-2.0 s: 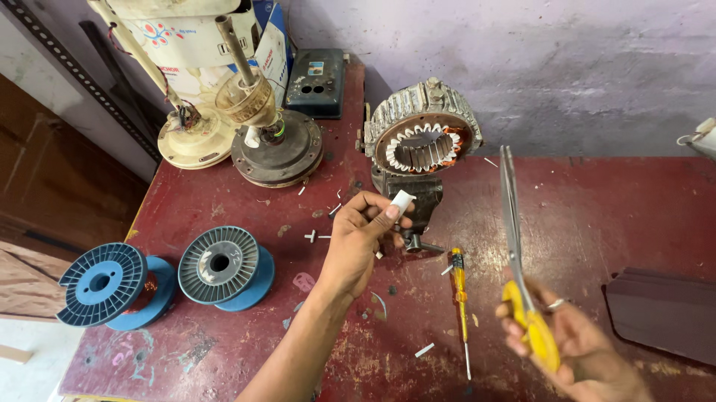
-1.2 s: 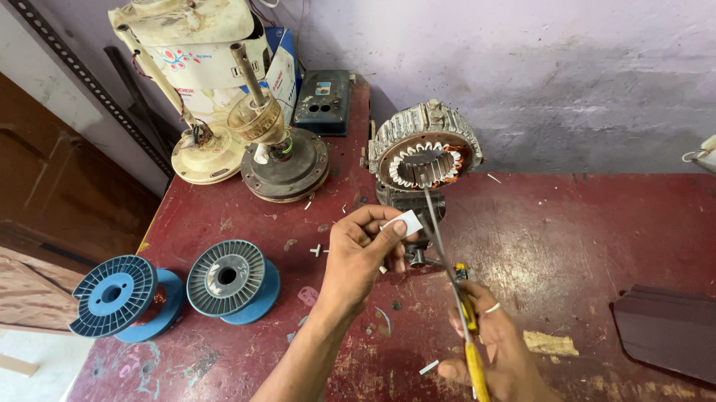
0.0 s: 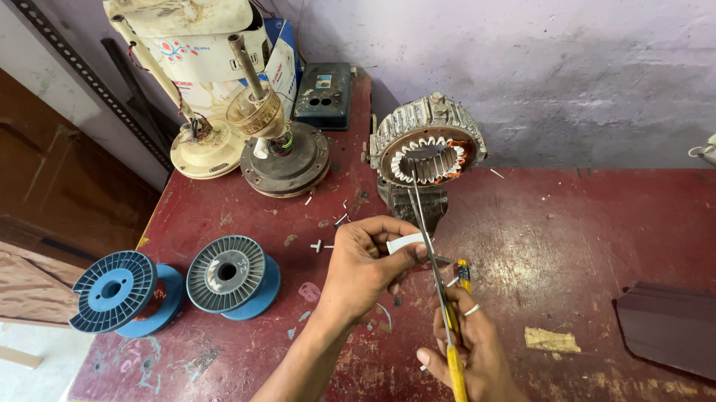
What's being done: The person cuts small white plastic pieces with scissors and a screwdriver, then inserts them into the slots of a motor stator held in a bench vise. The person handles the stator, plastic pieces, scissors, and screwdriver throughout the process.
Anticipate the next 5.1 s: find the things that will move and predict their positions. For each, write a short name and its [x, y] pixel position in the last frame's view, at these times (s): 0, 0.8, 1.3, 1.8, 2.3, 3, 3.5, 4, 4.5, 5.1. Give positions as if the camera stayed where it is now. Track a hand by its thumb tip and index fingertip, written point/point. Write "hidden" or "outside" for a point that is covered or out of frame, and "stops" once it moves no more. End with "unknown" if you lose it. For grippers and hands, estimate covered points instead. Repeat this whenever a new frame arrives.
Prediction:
yellow-handled scissors: [439, 285] [436, 284] [434, 287] [437, 285] [476, 274] [436, 282] [436, 284] [435, 282] [429, 282] [406, 254]
small white plastic piece: [406, 242] [408, 252] [410, 259] [415, 266] [410, 240] [409, 235] [415, 247] [411, 243] [407, 243] [383, 216]
left hand: [422, 249]/[421, 238] [425, 261]/[422, 252] [424, 268]/[424, 259] [431, 275]/[429, 266] [415, 242]/[412, 235] [406, 230]/[389, 224] [419, 248]/[404, 229] [416, 247]/[403, 228] [413, 243]/[399, 227] [388, 217]/[378, 204]
right hand: [420, 354]/[432, 301] [418, 362]/[428, 314] [411, 358]/[426, 313] [410, 351]/[424, 313] [441, 325]/[449, 291] [413, 354]/[434, 290] [413, 355]/[430, 290] [413, 357]/[420, 293] [408, 353]/[413, 307] [393, 304]/[398, 273]

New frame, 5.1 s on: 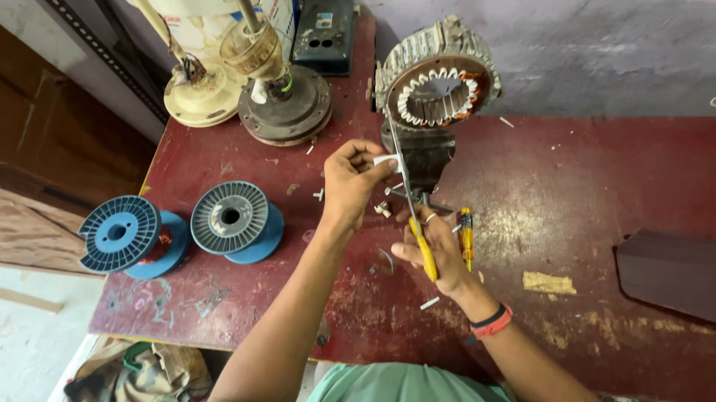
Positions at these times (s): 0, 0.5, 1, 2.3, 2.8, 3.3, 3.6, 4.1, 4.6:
yellow-handled scissors: [409, 201] [384, 184] [381, 181] [391, 188] [450, 228] [431, 229] stops
small white plastic piece: [387, 163] [358, 152] [358, 155] [362, 172] [385, 190] [396, 178] [399, 173] [404, 182] [402, 186]
left hand: [392, 164]/[382, 150] [366, 155]/[362, 143] [366, 157]/[356, 146] [368, 170]/[366, 151] [387, 188]/[393, 173] [398, 178]/[398, 166] [397, 177]/[396, 167] [411, 190]/[409, 178] [410, 191]/[409, 176]
right hand: [395, 248]/[400, 221] [377, 238]/[383, 212] [373, 231]/[378, 210] [377, 238]/[384, 210] [427, 280]/[434, 241] [410, 284]/[428, 227] [410, 288]/[429, 230] [409, 290]/[430, 229] [403, 292]/[421, 240]

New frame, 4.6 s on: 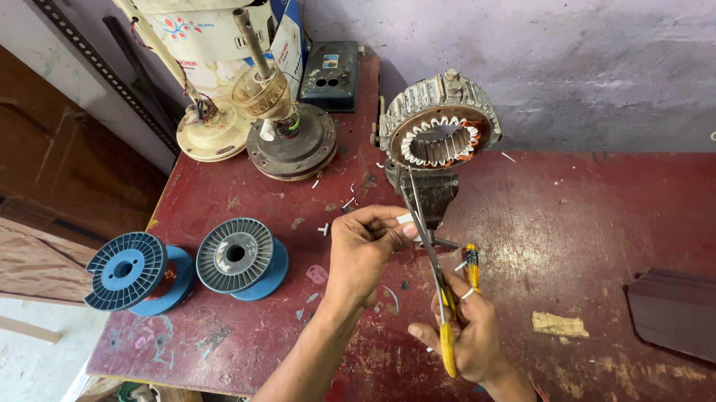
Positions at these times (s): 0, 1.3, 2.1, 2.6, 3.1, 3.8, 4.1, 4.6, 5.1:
yellow-handled scissors: [434, 268] [433, 276] [428, 282] [425, 279] [425, 279] [420, 279] stops
left hand: [416, 229]/[414, 214] [413, 221]/[412, 208] [411, 225]/[410, 210] [410, 225]/[407, 205] [408, 225]/[406, 206] [405, 225]/[404, 208] [403, 221]/[404, 214] [404, 225]/[406, 219] [405, 227]/[408, 220]
right hand: [411, 331]/[428, 275] [431, 343]/[414, 277] [418, 340]/[409, 283] [418, 337]/[407, 282] [418, 331]/[408, 286] [410, 333]/[406, 291] [409, 336]/[404, 291] [411, 335]/[405, 292] [404, 336]/[405, 295]

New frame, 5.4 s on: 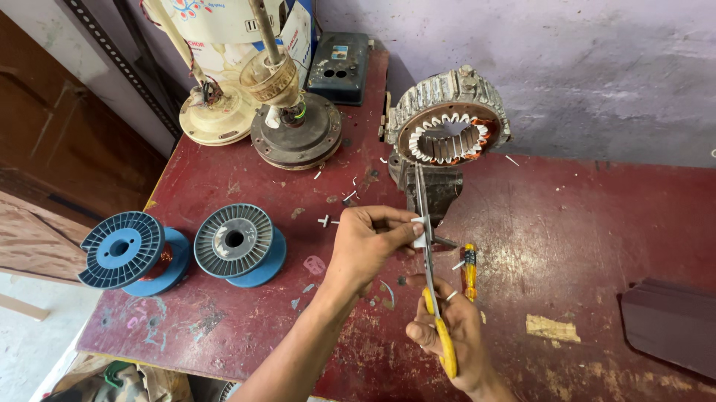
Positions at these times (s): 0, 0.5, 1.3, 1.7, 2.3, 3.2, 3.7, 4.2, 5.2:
yellow-handled scissors: [430, 271] [471, 260] [522, 220] [519, 227] [502, 260] stops
small white plastic piece: [418, 231] [403, 221] [357, 202] [373, 192] [407, 152] [469, 151] [474, 150] [479, 149] [479, 148]
left hand: [419, 225]/[420, 220] [401, 218]/[405, 212] [352, 198]/[349, 197] [369, 189]/[363, 188] [407, 152]/[405, 139] [466, 154]/[474, 133] [461, 159]/[477, 148] [463, 149]/[466, 138] [465, 148]/[471, 147]
right hand: [411, 324]/[410, 283] [435, 310]/[447, 269] [515, 250]/[544, 221] [519, 246]/[541, 225] [510, 204]/[514, 202] [478, 166]/[474, 156] [490, 149]/[482, 141] [481, 152]/[486, 141] [491, 149]/[481, 145]

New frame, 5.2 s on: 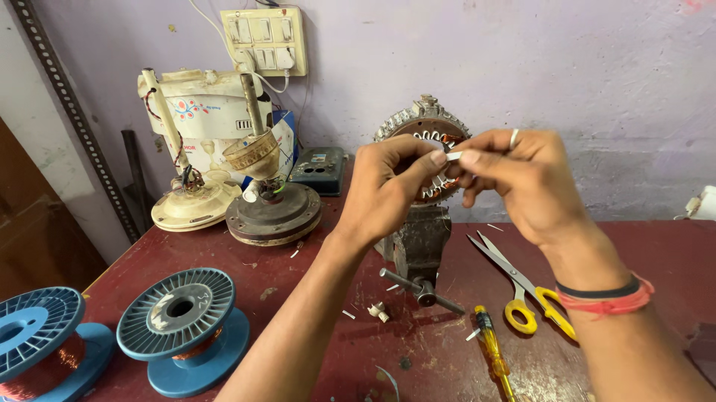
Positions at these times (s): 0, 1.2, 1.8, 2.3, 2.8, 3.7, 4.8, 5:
small white plastic piece: [453, 156] [457, 137] [479, 155] [468, 139] [440, 139] [396, 139] [433, 179] [433, 180]
left hand: [439, 154]/[444, 161] [448, 150]/[454, 155] [477, 166]/[481, 175] [461, 149]/[466, 161] [464, 156]/[457, 165] [387, 140]/[389, 156] [408, 218]/[429, 185] [374, 154]/[388, 173]
right hand: [465, 154]/[454, 156] [462, 145]/[454, 147] [495, 137]/[484, 172] [473, 133]/[466, 145] [481, 140]/[466, 152] [442, 222]/[458, 216] [452, 182]/[434, 173] [444, 184]/[426, 173]

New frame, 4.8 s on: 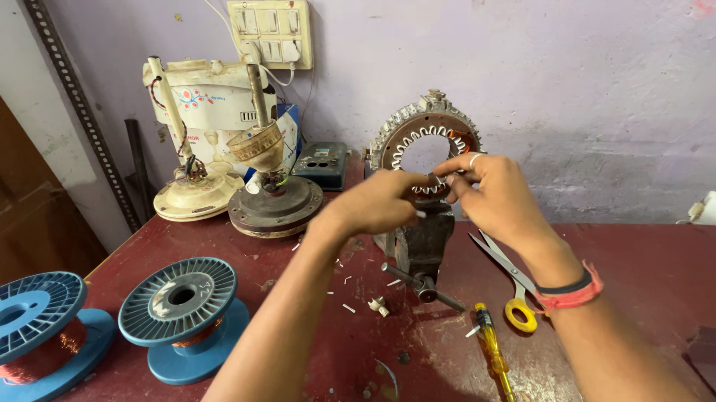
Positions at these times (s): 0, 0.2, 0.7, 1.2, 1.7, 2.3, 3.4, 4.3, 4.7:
blue wire spool with grey top: [183, 313] [183, 313] [183, 313] [183, 313] [183, 313] [183, 313] [183, 313] [283, 353] [316, 376]
left hand: [412, 216]/[434, 183] [379, 151]/[392, 171] [420, 181]/[366, 160] [429, 191]/[380, 170] [426, 193]/[386, 169] [335, 149]/[401, 159] [350, 219]/[360, 226] outside/[286, 297] [234, 292]/[218, 267]
right hand: [456, 181]/[438, 172] [448, 183]/[430, 172] [445, 185]/[426, 169] [444, 190]/[440, 180] [444, 189]/[434, 165] [434, 180]/[422, 164] [435, 185]/[429, 176] [426, 193]/[427, 184] [427, 191]/[427, 186]

